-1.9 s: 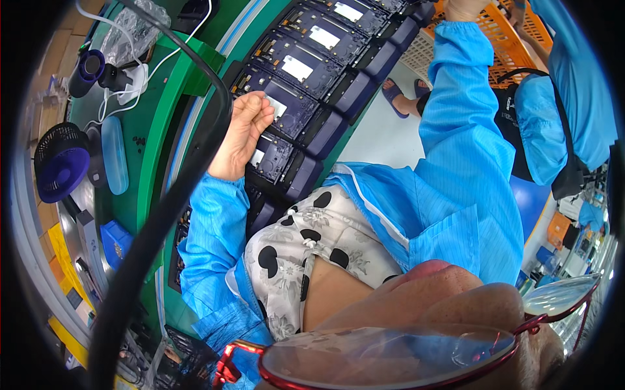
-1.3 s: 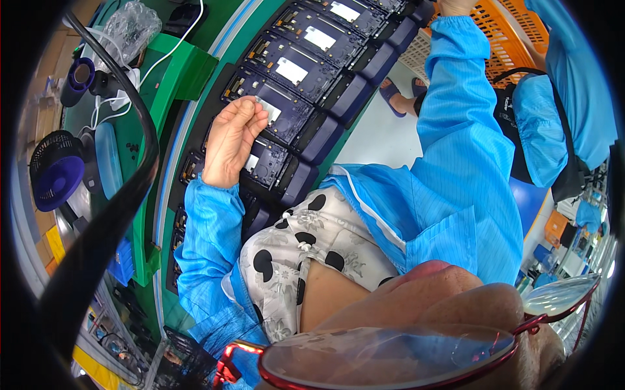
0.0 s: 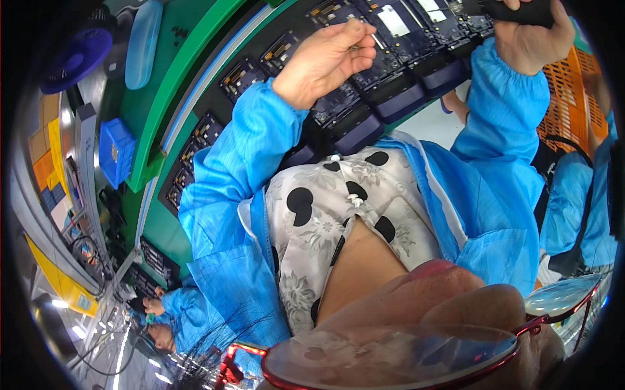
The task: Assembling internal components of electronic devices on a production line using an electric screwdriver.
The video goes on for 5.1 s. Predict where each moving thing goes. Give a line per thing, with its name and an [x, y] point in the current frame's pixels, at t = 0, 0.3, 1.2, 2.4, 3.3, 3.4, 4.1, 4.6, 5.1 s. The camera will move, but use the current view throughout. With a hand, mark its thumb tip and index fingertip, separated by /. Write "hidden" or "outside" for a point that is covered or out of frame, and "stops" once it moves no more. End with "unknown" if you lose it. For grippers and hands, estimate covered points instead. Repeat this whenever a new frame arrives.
black and teal electric screwdriver: [522, 11] [476, 2] [463, 4] [538, 45] [540, 54] [533, 43] [502, 26] [498, 35] [498, 37]
left hand: [354, 20]/[370, 31] [353, 22]/[373, 41] [348, 20]/[363, 42] [347, 34]/[357, 39] [361, 29]/[365, 42] [363, 32]/[367, 41] [376, 22]/[390, 46] [377, 30]/[391, 54] [376, 31]/[391, 52]

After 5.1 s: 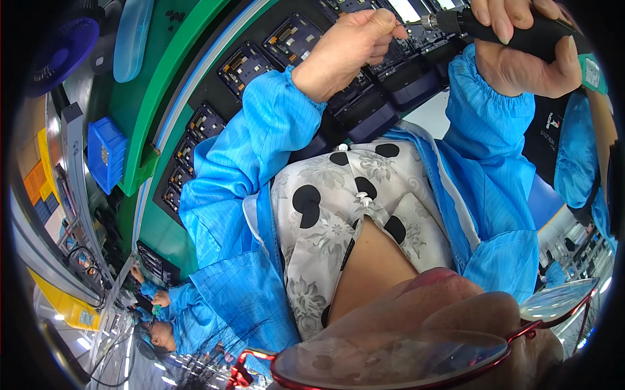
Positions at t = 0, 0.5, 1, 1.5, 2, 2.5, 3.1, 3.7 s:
black and teal electric screwdriver: [527, 34] [564, 51] [571, 53] [568, 53] [552, 42] [521, 25] [513, 20] [516, 30]
left hand: [392, 16]/[407, 38] [375, 11]/[390, 16] [359, 12]/[366, 15] [365, 12]/[374, 17] [361, 8]/[372, 21] [385, 18]/[399, 43] [385, 14]/[400, 42] [391, 18]/[403, 36]

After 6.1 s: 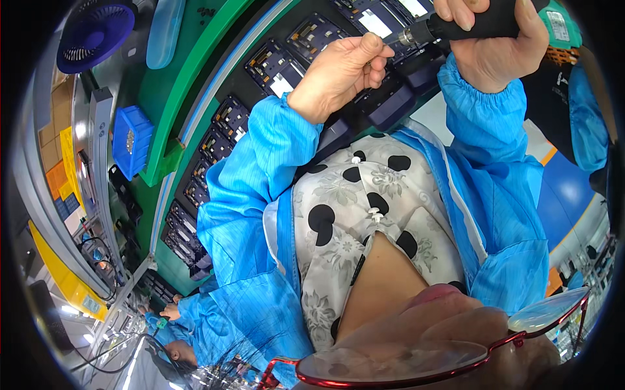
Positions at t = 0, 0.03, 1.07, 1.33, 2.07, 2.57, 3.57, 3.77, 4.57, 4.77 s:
black and teal electric screwdriver: [496, 19] [495, 19] [517, 35] [517, 37] [532, 55] [507, 41] outside outside outside outside
left hand: [374, 34]/[389, 55] [374, 34]/[389, 54] [384, 44]/[397, 62] [386, 46]/[401, 64] [378, 43]/[389, 43] [361, 36]/[374, 45] [324, 31]/[340, 45] [335, 40]/[351, 55] [325, 43]/[334, 54] [322, 48]/[325, 55]
right hand: [531, 5]/outside [532, 4]/outside [554, 31]/outside [562, 30]/outside [555, 53]/[536, 22] [500, 28]/[491, 14] outside outside outside outside

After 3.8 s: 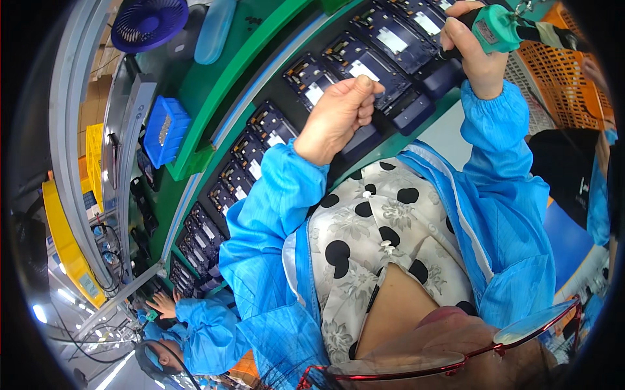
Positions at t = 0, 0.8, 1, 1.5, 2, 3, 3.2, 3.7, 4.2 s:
black and teal electric screwdriver: [478, 29] [481, 24] [491, 34] [467, 25] [509, 33] hidden hidden [509, 98] [471, 59]
left hand: [368, 76]/[382, 92] [359, 79]/[367, 89] [356, 82]/[358, 90] [347, 87]/[356, 97] [361, 87]/[362, 98] [317, 73]/[320, 89] [320, 72]/[319, 92] [365, 79]/[365, 94] [355, 84]/[377, 102]
right hand: [454, 25]/[457, 15] [459, 9]/[456, 8] [481, 12]/[469, 4] outside [510, 5]/outside unknown

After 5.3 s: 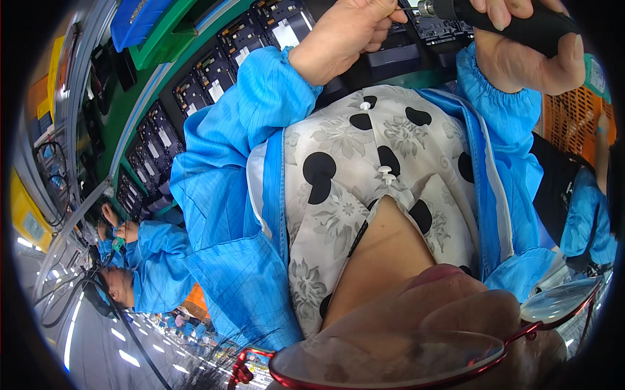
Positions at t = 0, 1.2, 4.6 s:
black and teal electric screwdriver: [527, 26] [529, 39] hidden
left hand: outside/[401, 21] [362, 6]/[373, 5] [426, 31]/[419, 27]

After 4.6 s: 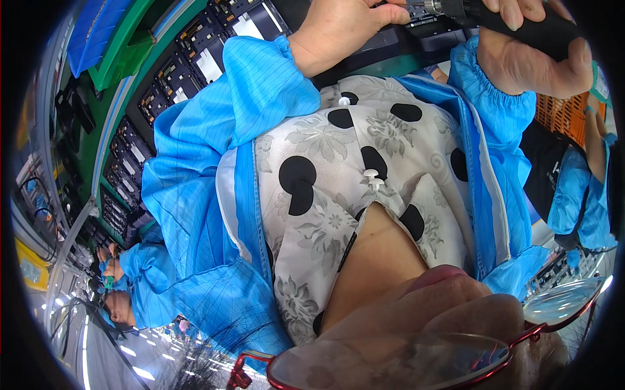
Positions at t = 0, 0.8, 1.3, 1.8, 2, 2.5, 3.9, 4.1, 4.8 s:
black and teal electric screwdriver: hidden hidden hidden [541, 39] [533, 37] [529, 35] outside outside outside
left hand: [404, 14]/[396, 10] [407, 18]/[397, 12] [402, 15]/[395, 4] outside outside outside outside outside outside

